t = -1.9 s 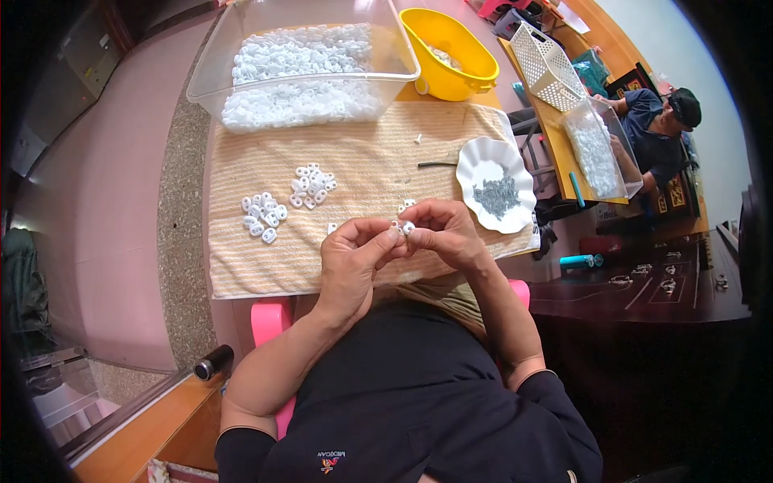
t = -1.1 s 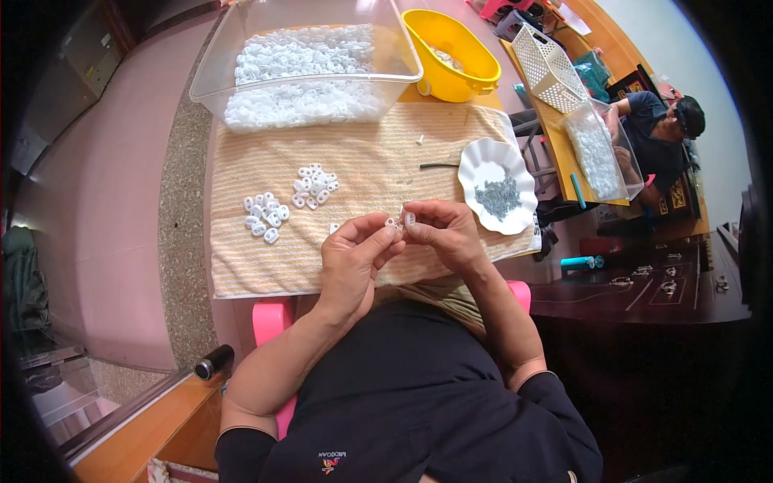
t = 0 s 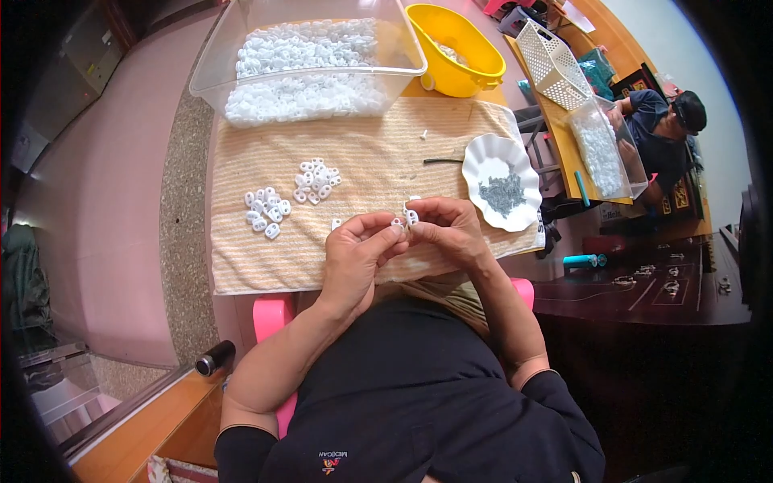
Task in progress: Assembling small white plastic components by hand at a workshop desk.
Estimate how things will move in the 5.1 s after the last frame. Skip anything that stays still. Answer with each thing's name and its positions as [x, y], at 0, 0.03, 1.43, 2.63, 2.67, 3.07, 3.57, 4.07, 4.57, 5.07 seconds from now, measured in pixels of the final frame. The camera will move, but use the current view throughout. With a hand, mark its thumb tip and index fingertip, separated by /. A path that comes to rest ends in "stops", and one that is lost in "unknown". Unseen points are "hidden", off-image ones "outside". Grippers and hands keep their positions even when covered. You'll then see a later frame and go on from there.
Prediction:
white oval plastic shell: [412, 217] [412, 217] [409, 225] [413, 233] [414, 233] [413, 233] [415, 239] [429, 223] [477, 189] [495, 53]
left hand: [396, 228]/[393, 218] [396, 228]/[393, 218] [400, 232]/[401, 222] [402, 234]/[406, 229] [402, 234]/[405, 229] [404, 233]/[404, 230] [410, 240]/[406, 242] [403, 232]/[402, 234] [396, 225]/[395, 229] [394, 225]/[392, 228]
right hand: [415, 227]/[407, 206] [415, 227]/[407, 207] [414, 235]/[404, 217] [419, 242]/[406, 222] [419, 242]/[407, 222] [418, 242]/[406, 221] [420, 250]/[410, 232] [429, 230]/[429, 221] [481, 187]/[476, 181] [494, 68]/[494, 54]

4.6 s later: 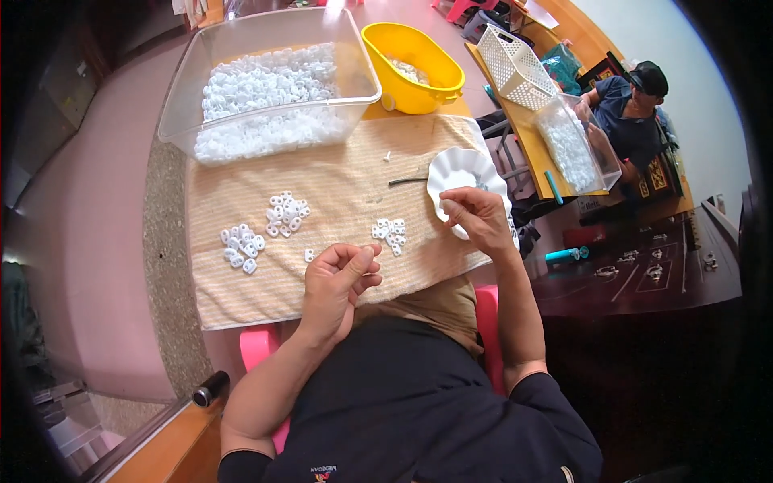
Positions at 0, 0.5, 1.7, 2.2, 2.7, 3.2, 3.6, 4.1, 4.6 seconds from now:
white oval plastic shell: [443, 205] [450, 68] hidden hidden hidden hidden hidden hidden hidden
left hand: [365, 252]/[365, 255] [363, 252]/[362, 255] [343, 241]/[342, 243] [343, 242]/[342, 244] [350, 244]/[349, 246] [353, 245]/[350, 246] [354, 247]/[353, 249] [355, 246]/[352, 249] [343, 244]/[342, 245]
right hand: [446, 203]/[442, 198] [449, 83]/[450, 68] [385, 217]/[384, 209] [381, 227]/[381, 221] [386, 221]/[385, 215] [386, 221]/[384, 214] [326, 219]/[323, 210] [312, 215]/[315, 213] [316, 212]/[317, 206]

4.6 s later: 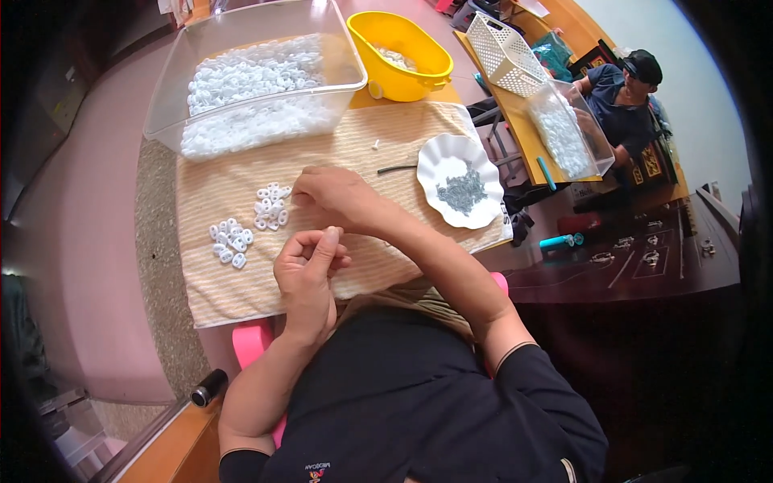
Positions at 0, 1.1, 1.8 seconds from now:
white oval plastic shell: hidden [463, 176] [447, 176]
left hand: [331, 234]/[330, 235] [345, 239]/[344, 231] [351, 243]/[350, 232]
right hand: [304, 202]/[305, 197] [453, 179]/[452, 172] [444, 180]/[438, 177]

